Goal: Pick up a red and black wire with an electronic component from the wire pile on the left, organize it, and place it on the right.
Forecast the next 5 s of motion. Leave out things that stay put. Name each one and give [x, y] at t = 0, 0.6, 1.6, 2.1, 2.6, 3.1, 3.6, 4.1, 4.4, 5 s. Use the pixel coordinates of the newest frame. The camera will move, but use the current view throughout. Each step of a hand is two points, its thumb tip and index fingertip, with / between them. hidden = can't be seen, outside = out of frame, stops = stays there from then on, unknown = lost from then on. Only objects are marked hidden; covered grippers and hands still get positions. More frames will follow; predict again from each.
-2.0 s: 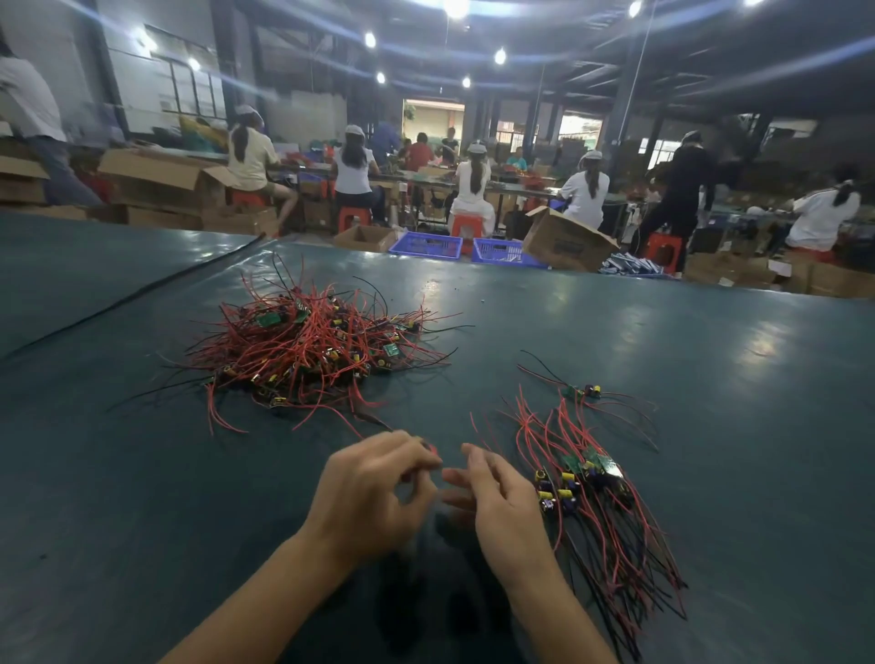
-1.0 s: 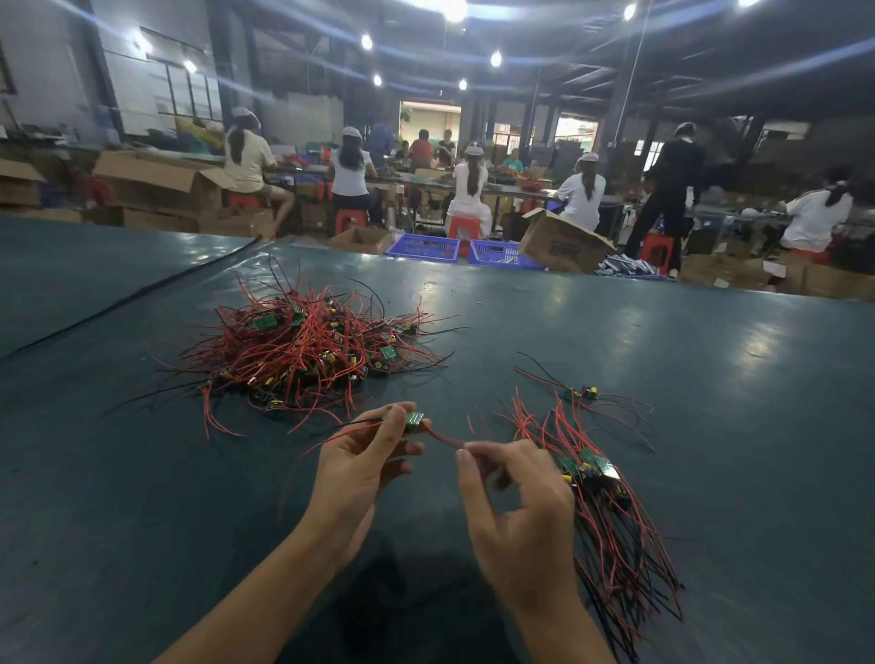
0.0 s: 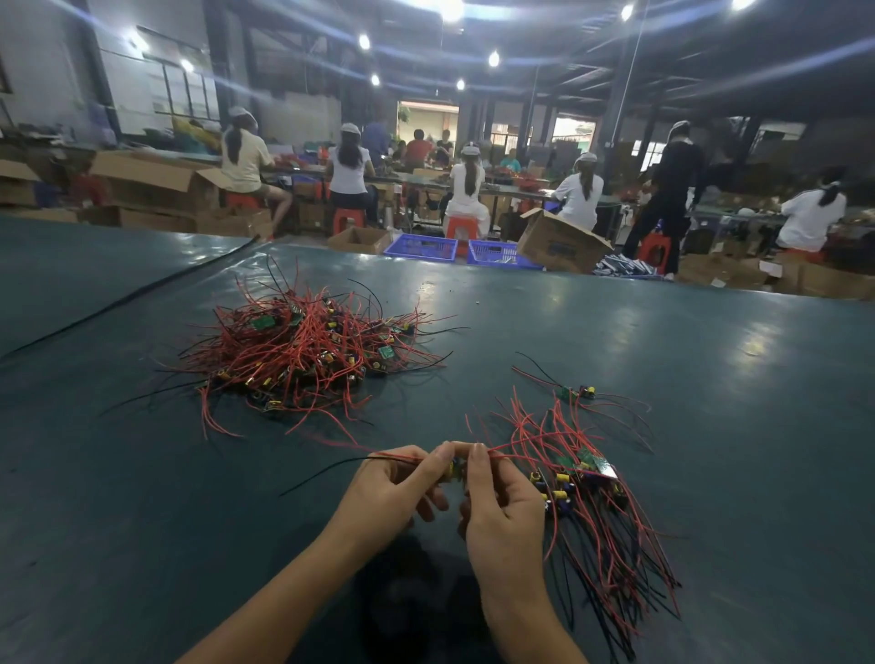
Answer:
small circuit board with red and black wires: [457, 465] [454, 466] [409, 411] [428, 472] [444, 440] [426, 443] [435, 449] [432, 447] [434, 448] [497, 445]
left hand: [456, 441]/[454, 478] [457, 434]/[457, 486] [406, 409]/[423, 436] unknown
right hand: [474, 449]/[441, 455] [557, 425]/[537, 425] [487, 432]/[483, 410] [442, 452]/[420, 475] [467, 438]/[447, 448] [458, 449]/[449, 447] [499, 433]/[483, 438] [456, 441]/[436, 462] [518, 426]/[502, 428] [514, 425]/[493, 487]

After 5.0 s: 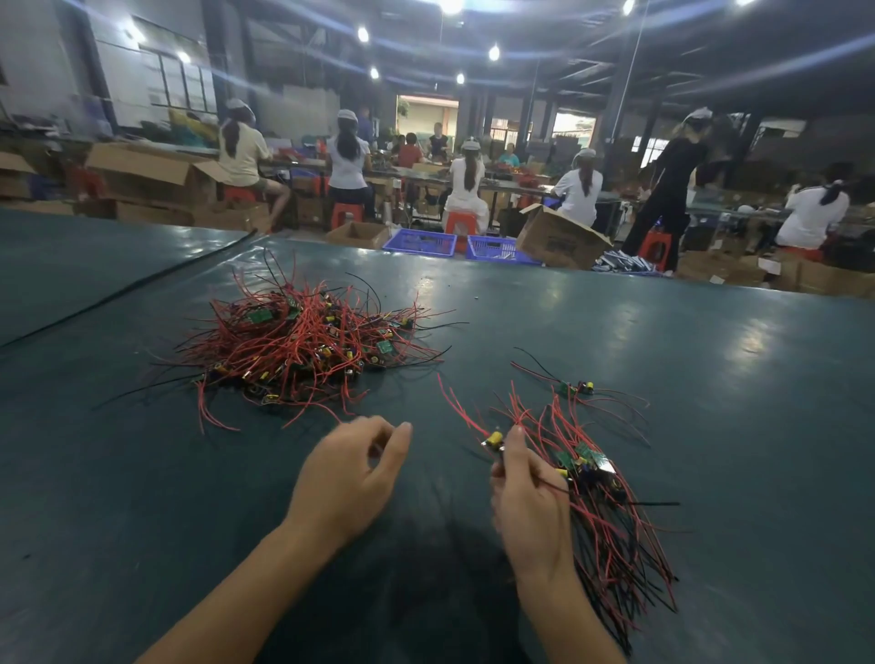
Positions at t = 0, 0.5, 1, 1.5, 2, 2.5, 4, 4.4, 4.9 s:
small circuit board with red and black wires: [496, 442] [586, 491] stops
small circuit board with red and black wires: hidden hidden [319, 416] [454, 463] [427, 487] [462, 472] [463, 452] [442, 458] [434, 449]
left hand: [410, 428]/[400, 457] [317, 433]/[312, 406] [313, 418]/[321, 416] [445, 463]/[450, 454] [405, 471]/[427, 415] [446, 468]/[447, 468] [453, 450]/[467, 450] [468, 458]/[479, 471] [457, 449]/[464, 476]
right hand: [513, 422]/[492, 484] [556, 436]/[547, 435] [533, 436]/[537, 429] [435, 480]/[439, 444] [473, 442]/[459, 449] [512, 427]/[491, 429] [498, 433]/[475, 442] [475, 437]/[458, 458] [523, 434]/[500, 445]

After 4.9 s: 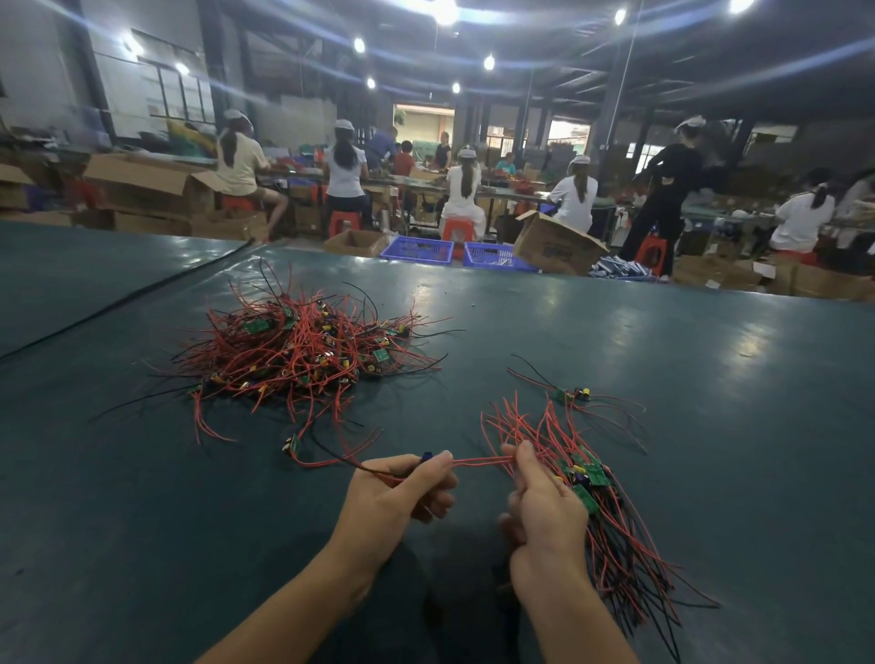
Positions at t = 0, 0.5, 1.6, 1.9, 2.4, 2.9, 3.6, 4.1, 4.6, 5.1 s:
small circuit board with red and black wires: [429, 459] [422, 456] [381, 424] [368, 417] [439, 480] [466, 466] [463, 475] [456, 477] [457, 476] [433, 474]
left hand: [452, 458]/[460, 485] [450, 456]/[457, 462] [402, 426]/[404, 428] [390, 417]/[393, 417] [461, 503]/[457, 502] [444, 489]/[467, 467] [468, 467]/[476, 499] [461, 463]/[462, 499] [464, 464]/[462, 501] [439, 455]/[439, 490]
right hand: [519, 442]/[496, 453] [539, 432]/[516, 440] [502, 437]/[482, 450] [482, 450]/[469, 486] [452, 454]/[445, 468] [472, 448]/[466, 471] [462, 456]/[455, 473] [546, 435]/[545, 441] [465, 442]/[452, 462] [486, 432]/[464, 484]

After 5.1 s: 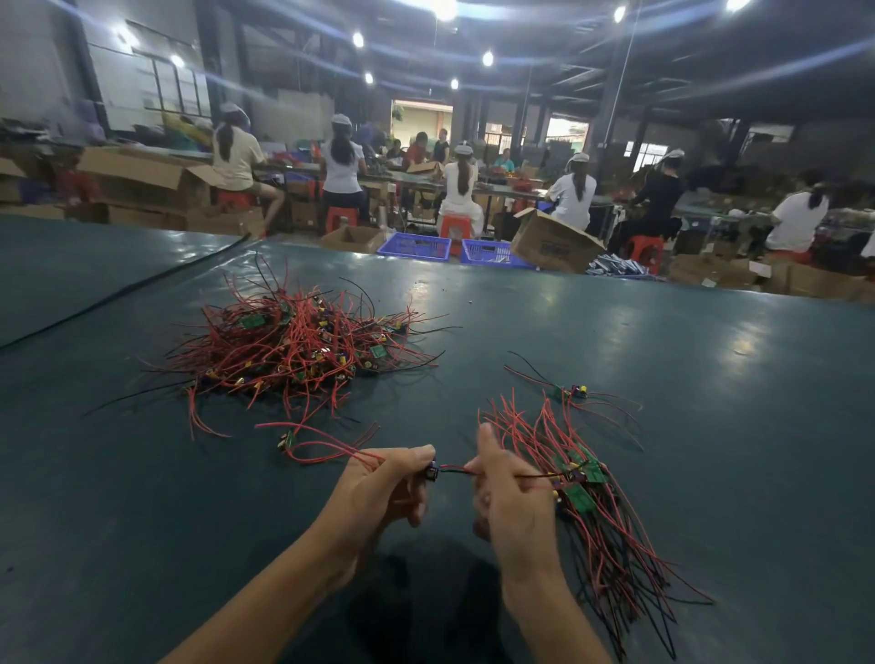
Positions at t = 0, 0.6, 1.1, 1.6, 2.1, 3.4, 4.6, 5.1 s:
small circuit board with red and black wires: [429, 471] [548, 451] [564, 490] stops
small circuit board with red and black wires: [286, 440] [320, 433] [348, 427] [395, 452] [442, 466] [450, 464] [433, 464] [426, 468]
left hand: [435, 451]/[434, 487] [322, 442]/[314, 418] [369, 428]/[372, 416] [403, 450]/[402, 427] [437, 447]/[410, 461] [457, 468]/[450, 475] [442, 447]/[462, 488] [458, 461]/[470, 503]
right hand: [482, 429]/[460, 481] [565, 451]/[530, 461] [521, 436]/[486, 445] [414, 483]/[417, 466] [461, 450]/[443, 466] [471, 440]/[451, 455] [456, 439]/[430, 452] [456, 446]/[441, 480]

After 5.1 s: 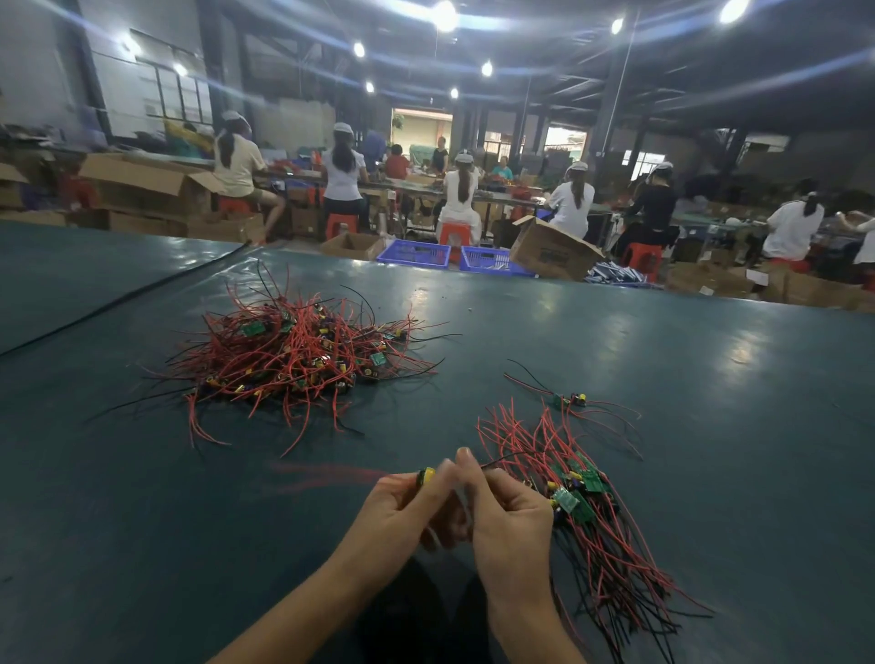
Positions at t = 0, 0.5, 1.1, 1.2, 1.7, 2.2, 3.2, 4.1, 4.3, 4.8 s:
small circuit board with red and black wires: [428, 478] [440, 487] [438, 480] [431, 479] [420, 466] [458, 460] [525, 487] hidden hidden hidden
left hand: [459, 471]/[471, 513] [448, 455]/[458, 537] [443, 450]/[460, 511] [441, 450]/[451, 526] [427, 436]/[443, 505] [441, 451]/[465, 515] [328, 449]/[310, 428] [340, 412]/[325, 375] [364, 380]/[312, 334] [294, 404]/[280, 389]
right hand: [457, 455]/[442, 489] [509, 438]/[497, 465] [441, 457]/[420, 475] [467, 442]/[447, 452] [471, 441]/[449, 462] [471, 443]/[456, 447] [474, 458]/[523, 445] [474, 459]/[517, 429] stops

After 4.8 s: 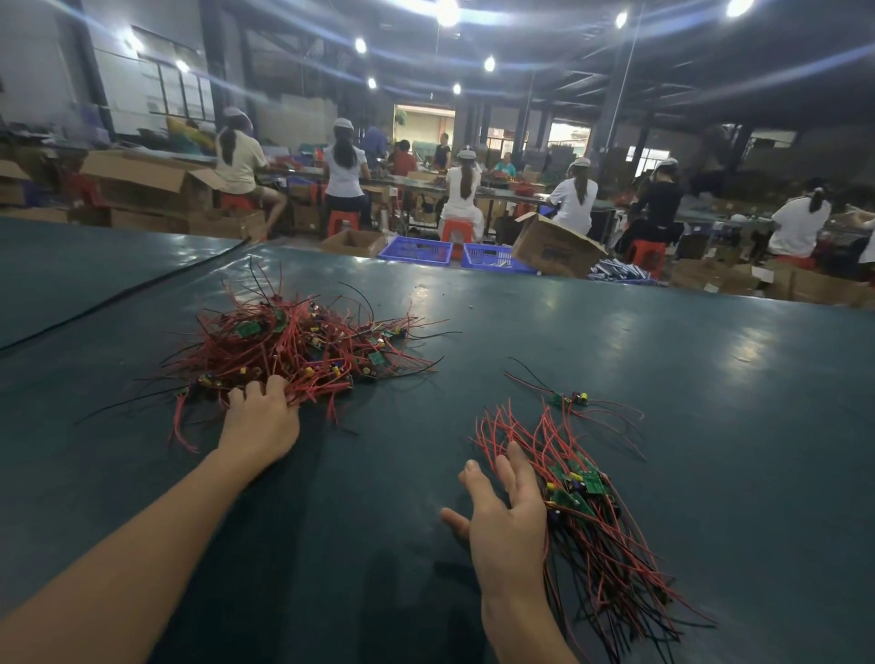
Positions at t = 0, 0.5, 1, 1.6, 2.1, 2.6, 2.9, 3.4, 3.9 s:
small circuit board with red and black wires: hidden hidden hidden [432, 507] [422, 473] [395, 426] [423, 435] [445, 480] [436, 475]
tangled pile of wired circuit boards: [290, 353] [277, 371] [272, 377] stops
aligned bundle of wired circuit boards: [584, 518] [584, 518] [584, 518] [584, 518] [584, 518] [584, 518] [602, 514] stops
left hand: [289, 403]/[276, 388] [285, 453]/[261, 435] [321, 431]/[306, 439] [436, 501]/[430, 497] [392, 507]/[402, 445] [390, 466]/[398, 465] [398, 467]/[402, 464] [392, 482]/[416, 451] [444, 474]/[439, 504]
right hand: [469, 461]/[510, 430] [469, 465]/[508, 433] [467, 466]/[504, 434] [398, 523]/[390, 487] [485, 452]/[466, 456] [455, 474]/[447, 478] [495, 473]/[500, 451] [473, 448]/[449, 458] [461, 454]/[438, 460]

